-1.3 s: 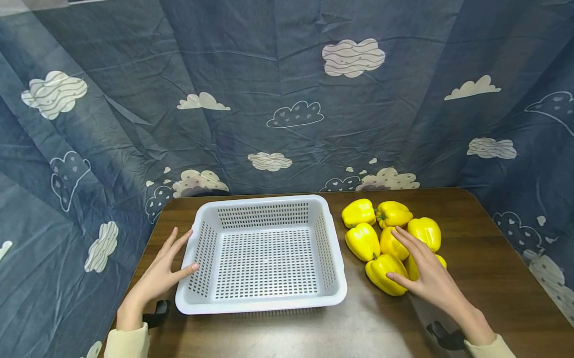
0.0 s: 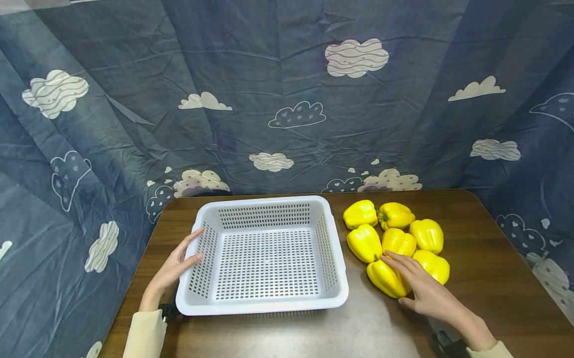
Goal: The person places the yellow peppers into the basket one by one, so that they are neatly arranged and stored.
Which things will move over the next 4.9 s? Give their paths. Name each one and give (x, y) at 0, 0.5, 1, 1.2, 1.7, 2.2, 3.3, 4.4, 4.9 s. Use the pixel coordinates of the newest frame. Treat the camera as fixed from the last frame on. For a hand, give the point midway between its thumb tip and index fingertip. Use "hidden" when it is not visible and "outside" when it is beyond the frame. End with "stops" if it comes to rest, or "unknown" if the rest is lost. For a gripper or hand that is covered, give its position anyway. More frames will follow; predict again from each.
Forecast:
yellow bell pepper: (388, 277) (385, 276) (380, 266) (377, 260) (366, 246) (346, 239) (297, 229) (261, 229) (249, 230)
right hand: (397, 277) (395, 275) (389, 264) (387, 258) (375, 244) (356, 236) (306, 227) (270, 226) (258, 227)

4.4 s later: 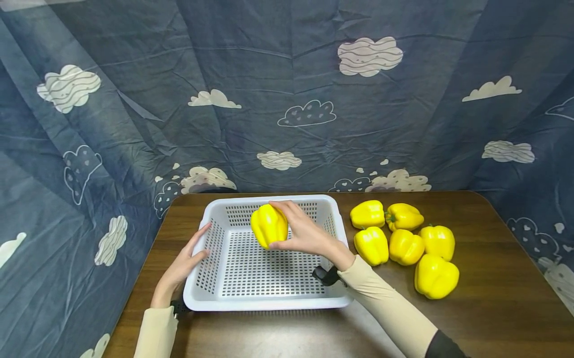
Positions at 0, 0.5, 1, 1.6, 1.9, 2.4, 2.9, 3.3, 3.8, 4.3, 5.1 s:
yellow bell pepper: (269, 227) (257, 227) (247, 229) (238, 230) (235, 232) (231, 235) stops
right hand: (278, 224) (265, 225) (255, 225) (247, 227) (244, 228) (240, 232) (240, 231) (246, 228) (254, 222) (268, 217) (304, 206)

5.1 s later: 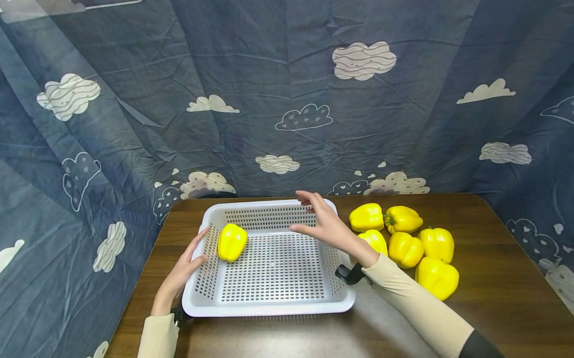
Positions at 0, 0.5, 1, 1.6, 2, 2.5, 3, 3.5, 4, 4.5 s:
yellow bell pepper: (375, 244) (375, 244) (375, 244) (375, 244) (375, 244) (375, 244) (367, 249) (364, 250) (365, 247) (367, 235)
right hand: (302, 209) (326, 209) (351, 219) (372, 229) (376, 236) (377, 242) (376, 246) (373, 247) (374, 244) (378, 233)

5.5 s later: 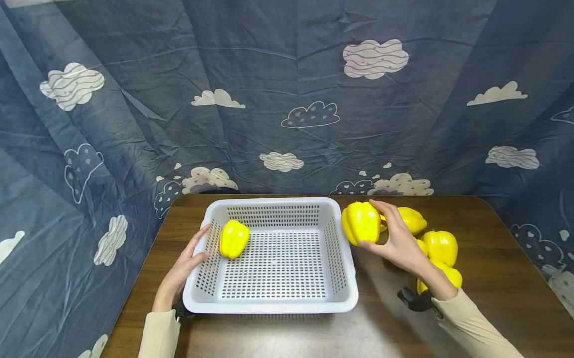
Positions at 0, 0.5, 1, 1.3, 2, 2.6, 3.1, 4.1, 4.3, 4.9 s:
yellow bell pepper: (361, 224) (343, 220) (328, 220) (317, 218) (291, 218) (275, 223) (266, 227) (263, 235) (261, 236) (261, 240)
right hand: (372, 221) (354, 218) (338, 217) (327, 215) (301, 214) (285, 219) (275, 224) (271, 231) stops

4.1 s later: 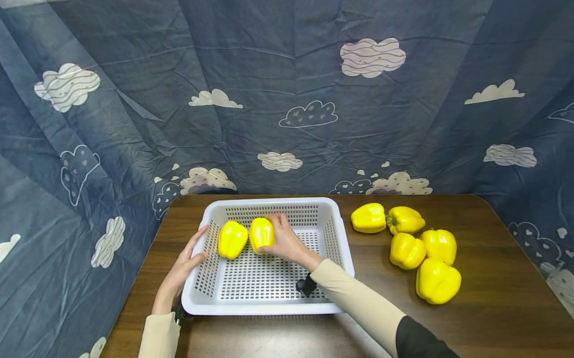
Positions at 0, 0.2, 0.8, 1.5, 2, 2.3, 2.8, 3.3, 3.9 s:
right hand: (270, 231) (268, 232) (268, 232) (270, 225) (286, 211) (297, 207) (323, 202) (345, 203) (360, 209)

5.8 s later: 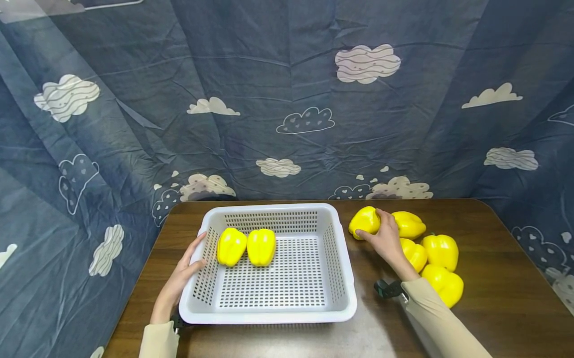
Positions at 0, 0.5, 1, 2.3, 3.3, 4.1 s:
yellow bell pepper: (364, 223) (360, 228) (358, 229) (361, 219) (343, 216) (313, 218)
right hand: (376, 219) (367, 225) (366, 226) (369, 217) (350, 214) (320, 216)

